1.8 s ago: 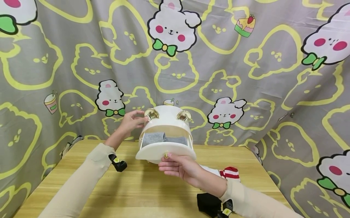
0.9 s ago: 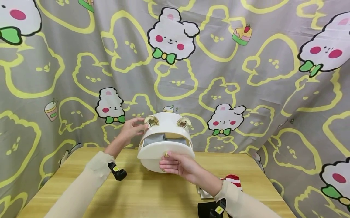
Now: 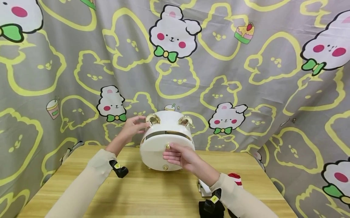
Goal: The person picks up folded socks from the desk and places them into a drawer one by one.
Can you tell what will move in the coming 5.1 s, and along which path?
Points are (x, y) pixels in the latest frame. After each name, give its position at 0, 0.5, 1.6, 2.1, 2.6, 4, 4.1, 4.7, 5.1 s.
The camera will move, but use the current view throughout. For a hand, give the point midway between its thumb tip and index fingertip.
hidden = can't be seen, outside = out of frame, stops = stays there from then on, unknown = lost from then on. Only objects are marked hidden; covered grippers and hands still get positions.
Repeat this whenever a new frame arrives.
white rectangular drawer with gold knob: (157, 159) (157, 159) (157, 159) (157, 159) (157, 159) (166, 154) (166, 156) (167, 159) (166, 164)
right hand: (167, 147) (167, 146) (167, 142) (170, 148) (173, 156) (167, 158) (166, 159) (165, 169) (165, 174)

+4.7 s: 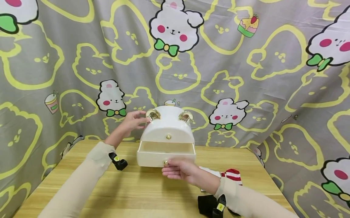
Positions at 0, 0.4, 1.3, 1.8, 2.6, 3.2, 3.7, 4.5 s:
white rectangular drawer with gold knob: (166, 157) (166, 161) (166, 166) stops
right hand: (165, 165) (165, 170) (166, 178) (166, 179) (166, 181) (184, 186) (208, 153) (213, 166)

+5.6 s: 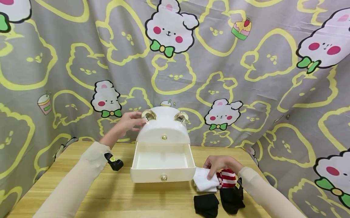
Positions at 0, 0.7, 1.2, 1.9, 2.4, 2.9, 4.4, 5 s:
folded white socks with green trim: (206, 179) (208, 165) (207, 141) (170, 151) (161, 155) (152, 156) (150, 157) (153, 155)
right hand: (207, 179) (209, 163) (210, 138) (174, 145) (167, 153) (158, 153) (156, 155) (173, 150)

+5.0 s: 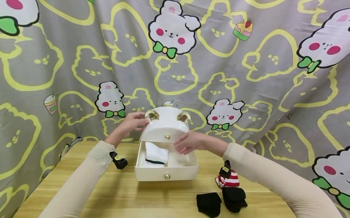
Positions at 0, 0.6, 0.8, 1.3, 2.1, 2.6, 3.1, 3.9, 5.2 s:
folded red and white striped socks: (229, 179) (229, 179) (229, 179) (229, 179) (228, 178) (224, 174) (219, 160) (203, 144) (176, 155)
right hand: (176, 149) (219, 152) (227, 161) (229, 173) (228, 179) (226, 171) (221, 157) (205, 141) (179, 152)

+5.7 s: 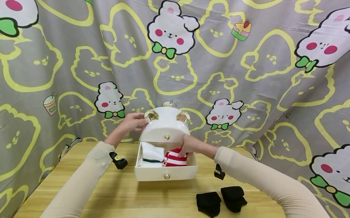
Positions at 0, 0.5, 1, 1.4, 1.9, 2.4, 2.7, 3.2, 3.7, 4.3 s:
white rectangular drawer with gold knob: (166, 168) (166, 168) (166, 168) (166, 168) (166, 168) (166, 168) (166, 169) (166, 167) (166, 161) (166, 155)
right hand: (180, 156) (180, 156) (181, 155) (184, 150) (184, 169) (170, 180) (166, 178) (165, 174) (165, 168) (165, 160)

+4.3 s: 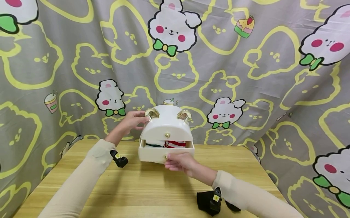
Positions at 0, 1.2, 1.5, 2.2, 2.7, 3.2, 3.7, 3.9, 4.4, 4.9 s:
right hand: (166, 159) (166, 152) (169, 155) (168, 162) (165, 162) (163, 163) (163, 162) (163, 163) (163, 166) (163, 172)

